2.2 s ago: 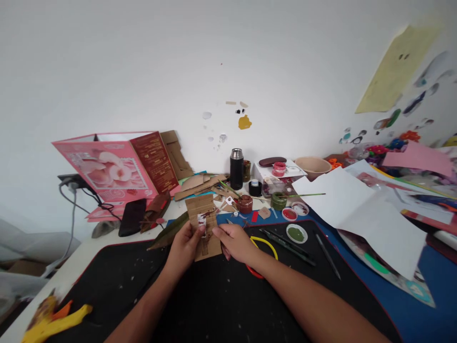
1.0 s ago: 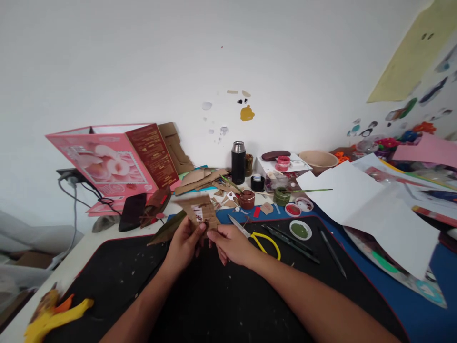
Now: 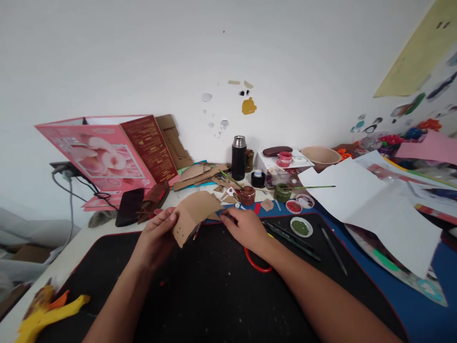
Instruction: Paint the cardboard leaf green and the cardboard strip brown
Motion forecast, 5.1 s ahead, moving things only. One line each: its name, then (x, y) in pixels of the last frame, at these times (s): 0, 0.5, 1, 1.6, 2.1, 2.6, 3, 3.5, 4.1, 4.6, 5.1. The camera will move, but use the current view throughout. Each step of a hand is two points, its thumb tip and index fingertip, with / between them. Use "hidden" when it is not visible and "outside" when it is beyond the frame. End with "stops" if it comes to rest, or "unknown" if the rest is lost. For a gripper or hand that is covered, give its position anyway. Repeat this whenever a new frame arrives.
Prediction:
brown cardboard strip: (198, 210) (209, 221) (210, 221) (217, 224) (215, 232) (224, 229) (227, 245) (195, 206) (209, 209) (201, 223) (201, 229)
left hand: (181, 216)/(181, 212) (183, 219)/(184, 216) (181, 216)/(183, 220) (196, 220)/(195, 223) (197, 224)/(200, 221) (207, 228)/(207, 227) (210, 244)/(207, 249) (184, 208)/(183, 211) (198, 215)/(196, 220) (187, 221)/(179, 194) (197, 249)/(203, 214)
right hand: (221, 216)/(221, 221) (234, 195)/(226, 209) (233, 195)/(229, 206) (229, 197)/(227, 212) unknown

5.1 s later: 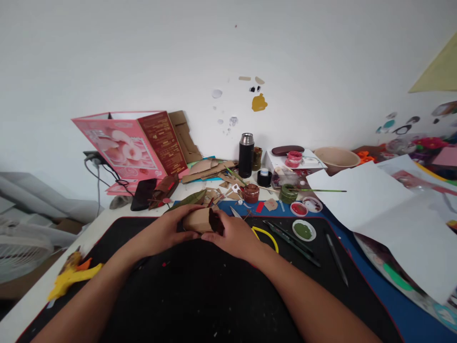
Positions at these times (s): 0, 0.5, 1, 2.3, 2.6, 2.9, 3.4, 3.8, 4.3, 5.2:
brown cardboard strip: (201, 220) (168, 185) (182, 193) (182, 195) (182, 193) (181, 194) (181, 196) stops
left hand: (196, 238)/(203, 207) (174, 194)/(165, 176) (186, 198)/(179, 181) (185, 199)/(180, 185) (184, 198)/(178, 185) (185, 200)/(179, 186) (186, 203)/(180, 189) (188, 202)/(184, 183) (183, 203)/(184, 188) (186, 209)/(179, 183)
right hand: (200, 236)/(209, 212) (199, 242)/(204, 225) (198, 248)/(204, 231) (199, 252)/(205, 237) (199, 254)/(205, 237) (199, 254)/(206, 239) stops

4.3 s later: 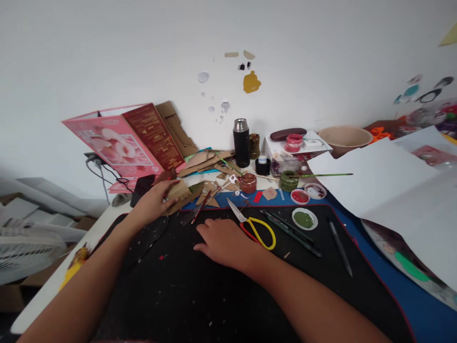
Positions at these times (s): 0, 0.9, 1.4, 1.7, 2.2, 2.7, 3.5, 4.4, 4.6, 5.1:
brown cardboard strip: (179, 191) (178, 191) (180, 193) (174, 193) (162, 192) (169, 193) (185, 192) stops
left hand: (178, 197)/(180, 181) (182, 202)/(173, 177) (180, 206)/(173, 179) unknown

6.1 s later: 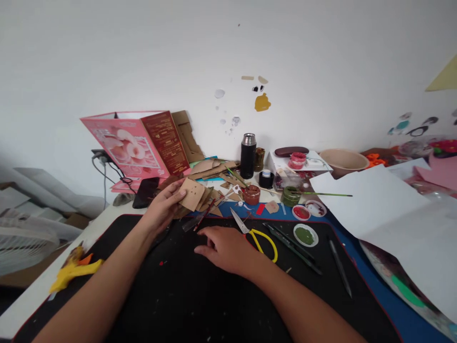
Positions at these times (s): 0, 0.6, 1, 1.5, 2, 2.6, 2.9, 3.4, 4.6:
brown cardboard strip: (193, 194) (203, 214) (199, 213) (193, 209) (202, 211) (199, 213) (194, 207) (191, 215) (202, 216)
left hand: (187, 189)/(189, 181) (200, 210)/(202, 194) (201, 209)/(200, 193) (196, 204)/(192, 187) (192, 202)/(192, 185) (177, 191)/(192, 193) (191, 201)/(182, 181) (178, 197)/(177, 187) (194, 218)/(191, 220)
right hand: (195, 250)/(198, 235) (215, 205)/(213, 210) (209, 214)/(211, 219) (210, 213)/(213, 218) (209, 215)/(216, 225) (206, 220)/(212, 228) (205, 219)/(213, 232) (200, 227)/(211, 235) (217, 207)/(221, 215)

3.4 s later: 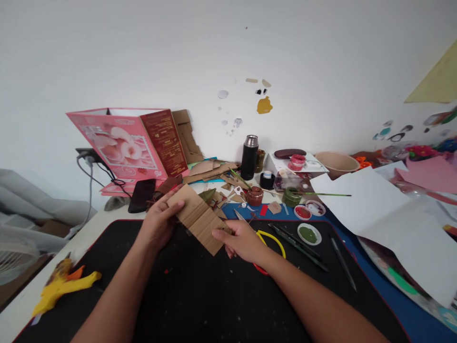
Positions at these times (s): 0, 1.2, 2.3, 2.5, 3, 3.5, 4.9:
brown cardboard strip: (199, 218) (210, 219) (192, 217) (192, 226) (212, 231) (232, 266) (237, 269)
green-handled paintbrush: (240, 178) (240, 178) (240, 178) (240, 178) (238, 178) (250, 169) (272, 176)
left hand: (186, 200)/(182, 189) (203, 221)/(198, 223) (183, 216)/(180, 216) (182, 218)/(182, 216) (207, 225)/(207, 226) (227, 242)/(225, 250) (229, 242)/(228, 248)
right hand: (211, 230)/(219, 238) (225, 209)/(228, 217) (224, 210)/(228, 221) (239, 194)/(239, 203) (236, 185)/(243, 180) (249, 172)/(252, 175) (265, 174)/(265, 182)

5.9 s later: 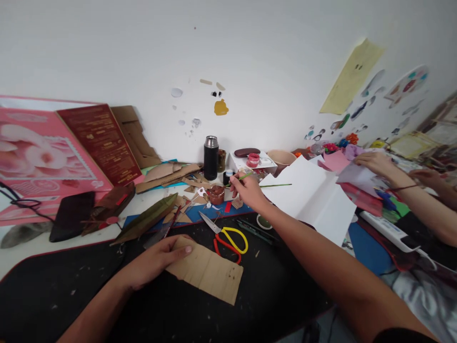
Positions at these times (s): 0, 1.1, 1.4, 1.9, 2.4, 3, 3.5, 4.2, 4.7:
brown cardboard strip: (204, 270) (205, 270) (204, 270) (204, 270) (205, 270) (204, 271) (205, 271) (206, 271) (196, 250)
left hand: (194, 246)/(195, 250) (194, 246)/(196, 248) (194, 246)/(196, 247) (194, 246)/(197, 248) (195, 246)/(197, 247) (195, 247)/(197, 247) (196, 246)/(198, 247) (196, 247)/(198, 247) (185, 234)/(187, 237)
right hand: (232, 176)/(232, 183) (229, 177)/(230, 184) (230, 176)/(231, 184) (228, 180)/(228, 188) (231, 176)/(231, 183) (225, 180)/(225, 189) (224, 182)/(225, 190) (227, 180)/(226, 187) (226, 181)/(227, 191)

